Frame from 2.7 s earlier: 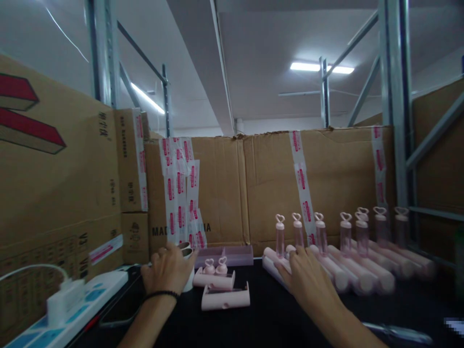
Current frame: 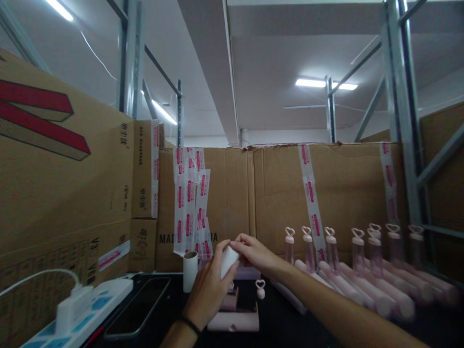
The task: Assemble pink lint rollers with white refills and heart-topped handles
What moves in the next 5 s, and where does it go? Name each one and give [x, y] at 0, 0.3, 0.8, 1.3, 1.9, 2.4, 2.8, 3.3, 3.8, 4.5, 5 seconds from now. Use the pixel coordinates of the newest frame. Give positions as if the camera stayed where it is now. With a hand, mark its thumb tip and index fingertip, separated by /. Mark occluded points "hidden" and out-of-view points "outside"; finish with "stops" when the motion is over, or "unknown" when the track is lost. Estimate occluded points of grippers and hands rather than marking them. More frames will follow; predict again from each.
white lint refill roll: [228, 261] [230, 259] [226, 257] [207, 259] [204, 258] [228, 258] [236, 260] [235, 260] [210, 267] [254, 285] [210, 259]
round pink roller end plug: [235, 248] [234, 246] [233, 250] hidden hidden [210, 250] [217, 253] hidden hidden [252, 259] [208, 257]
round pink roller end plug: hidden hidden hidden [231, 281] [235, 262] [250, 266] [254, 265] [251, 267] [215, 283] [256, 315] [214, 279]
left hand: [235, 261]/[233, 244] [236, 261]/[233, 243] [236, 254]/[230, 242] [200, 244]/[208, 247] [196, 245]/[200, 249] [224, 248]/[214, 248] [230, 251]/[221, 252] [230, 251]/[229, 252] [205, 251]/[205, 248] [255, 261]/[254, 255] [211, 249]/[209, 240]
right hand: [229, 241]/[235, 249] [232, 241]/[233, 254] [237, 237]/[230, 245] [237, 282]/[231, 281] [238, 268]/[238, 266] [244, 276]/[250, 254] [248, 272]/[254, 265] [251, 283]/[251, 252] [237, 326]/[230, 286] [246, 325]/[257, 242] [244, 305]/[237, 281]

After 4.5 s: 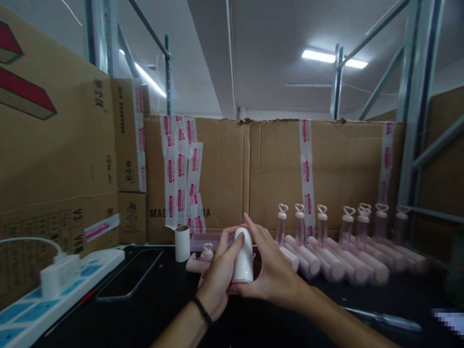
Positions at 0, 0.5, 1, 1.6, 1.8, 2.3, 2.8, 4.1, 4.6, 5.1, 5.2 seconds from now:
white lint refill roll: [243, 255] [199, 232] [170, 234] [173, 233] [172, 233] [175, 234] [199, 240] hidden hidden hidden [201, 249]
pink roller holder frame: [197, 266] [197, 266] [202, 272] [206, 278] [207, 280] [211, 270] [217, 281] [213, 283] [214, 286] [218, 285] [218, 285]
pink roller holder frame: [231, 280] [231, 280] [231, 280] [231, 280] [231, 280] [231, 280] [212, 315] [219, 317] stops
translucent pink handle tube: hidden hidden hidden [207, 269] [209, 269] [216, 260] [222, 268] [218, 270] [220, 272] [223, 270] [223, 269]
round pink roller end plug: [242, 231] [196, 229] [156, 227] [160, 225] [159, 224] [163, 225] [196, 228] hidden hidden hidden hidden
round pink roller end plug: [243, 281] [202, 250] hidden hidden hidden hidden hidden hidden hidden hidden [201, 266]
left hand: [244, 233]/[244, 228] [200, 222]/[198, 213] [172, 221]/[158, 220] [173, 222]/[159, 220] [172, 222]/[160, 219] [173, 223]/[163, 220] [202, 227]/[199, 225] unknown
right hand: [233, 290]/[248, 215] [232, 273]/[225, 251] unknown

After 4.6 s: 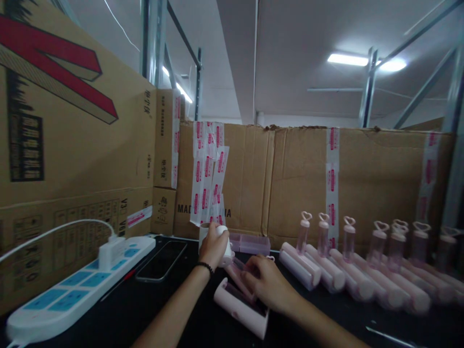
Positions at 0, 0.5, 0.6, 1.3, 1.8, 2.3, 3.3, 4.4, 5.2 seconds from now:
white lint refill roll: hidden hidden [225, 244] [232, 239] [235, 248] [226, 243] [246, 250] [268, 247] [267, 255]
pink roller holder frame: [239, 279] [243, 279] [243, 280] [254, 283] [255, 261] [246, 247] [259, 242] [284, 242] [283, 267]
translucent pink handle tube: [242, 268] [245, 266] [245, 266] [261, 279] [264, 262] hidden hidden hidden hidden
round pink roller end plug: hidden hidden [224, 260] [230, 260] hidden hidden hidden [279, 270] hidden
right hand: [246, 274]/[246, 275] [249, 277]/[249, 269] [251, 279]/[249, 268] [248, 259]/[248, 261] [257, 241]/[253, 242] [270, 238]/[264, 244] [262, 241]/[258, 241] [280, 229]/[273, 221] [281, 227]/[273, 228]

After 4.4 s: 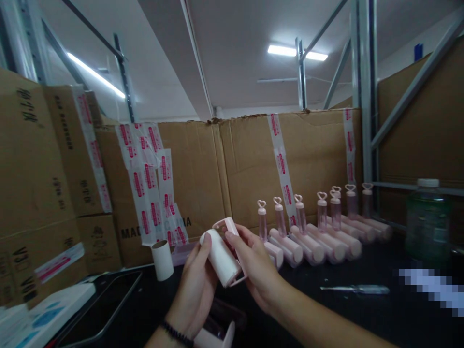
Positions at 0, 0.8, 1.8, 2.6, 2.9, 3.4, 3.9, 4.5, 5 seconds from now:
white lint refill roll: [220, 257] [216, 269] [224, 274] [231, 283] [232, 265] [185, 248] [184, 246] [190, 247] [196, 253]
pink roller holder frame: [234, 246] [232, 276] [239, 284] [245, 292] [246, 275] [196, 247] [173, 258] [178, 256] [189, 280]
translucent pink handle tube: hidden hidden hidden hidden hidden [224, 314] [225, 268] [218, 246] [217, 240]
left hand: [214, 234]/[218, 229] [219, 234]/[220, 235] [224, 238]/[223, 226] [233, 246]/[228, 225] [229, 243]/[240, 239] [185, 230]/[192, 226] [182, 228]/[184, 230] [177, 237]/[189, 229] [193, 234]/[199, 233]
right hand: [227, 234]/[222, 227] [228, 232]/[220, 236] [236, 229]/[227, 236] [238, 232]/[227, 247] [248, 221]/[232, 229] [226, 271]/[227, 277] [225, 269]/[233, 271] [222, 242]/[224, 244] [222, 237]/[224, 242]

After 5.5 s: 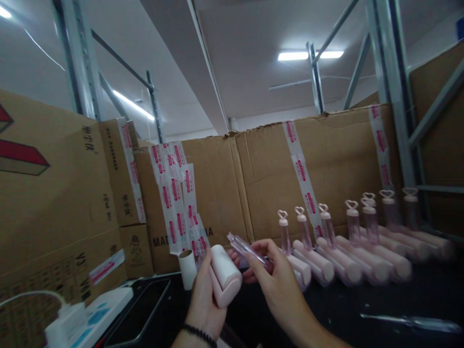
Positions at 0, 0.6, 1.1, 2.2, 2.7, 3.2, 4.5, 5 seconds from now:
white lint refill roll: [224, 268] [213, 268] [202, 268] [210, 275] [212, 277] [212, 278] [236, 267] [214, 260]
pink roller holder frame: [218, 283] [224, 262] [216, 262] [223, 273] [226, 274] [225, 275] [224, 268] [222, 253]
translucent pink handle tube: [248, 252] [247, 264] [245, 259] [246, 261] [250, 261] [251, 262] [208, 232] [240, 258]
pink heart-topped cap: [260, 280] [260, 280] [260, 280] [260, 280] [260, 280] [260, 280] hidden [256, 246]
left hand: [216, 250]/[224, 249] [213, 247]/[218, 240] [211, 235]/[209, 236] [226, 245]/[221, 245] [229, 246]/[222, 246] [227, 245]/[224, 245] [223, 241]/[218, 234] [247, 262]/[247, 263]
right hand: [247, 254]/[249, 254] [247, 265]/[245, 268] [245, 257]/[244, 250] [256, 261]/[245, 258] [252, 265]/[246, 260] [249, 271]/[247, 262] unknown

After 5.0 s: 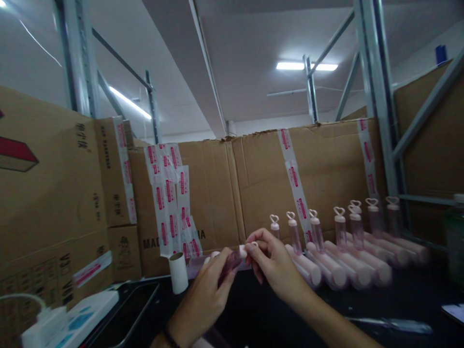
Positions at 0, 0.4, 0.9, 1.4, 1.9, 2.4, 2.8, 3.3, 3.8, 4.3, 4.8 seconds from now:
white lint refill roll: [206, 263] [194, 268] [180, 279] [178, 286] [179, 285] [179, 283] [180, 283] [161, 264] [205, 269] [216, 268] [241, 282]
pink roller holder frame: [215, 256] [206, 256] [194, 258] [195, 262] [196, 264] [194, 260] [193, 263] [193, 264] [192, 265] [203, 266] [229, 275]
translucent pink handle tube: [232, 261] [233, 259] [232, 262] [233, 264] [229, 268] [232, 266] [229, 267] [188, 244] [169, 250] [181, 253] [209, 257]
pink heart-topped cap: [248, 249] [245, 254] [244, 257] [247, 262] [247, 266] [244, 263] [242, 262] [195, 222] [144, 238] [156, 242] [190, 245]
translucent pink roller cover: [196, 268] [196, 268] [196, 268] [196, 268] [196, 268] [196, 268] [196, 268] [196, 268] [229, 266] [243, 284] [257, 290]
left hand: [239, 265]/[239, 267] [237, 266]/[235, 268] [238, 268]/[234, 267] [242, 273]/[235, 272] [242, 278]/[236, 276] [242, 274]/[235, 271] [239, 273]/[235, 271] [201, 243]/[204, 238] [183, 237]/[174, 245] [189, 240]/[185, 246] [218, 247]/[215, 253]
right hand: [247, 241]/[249, 247] [242, 248]/[244, 253] [238, 253]/[237, 264] [239, 257]/[240, 270] [240, 262]/[238, 271] [236, 254]/[248, 280] [233, 252]/[245, 278] [236, 232]/[233, 242] [247, 266]/[239, 264] [255, 257]/[262, 234] [259, 259]/[263, 240]

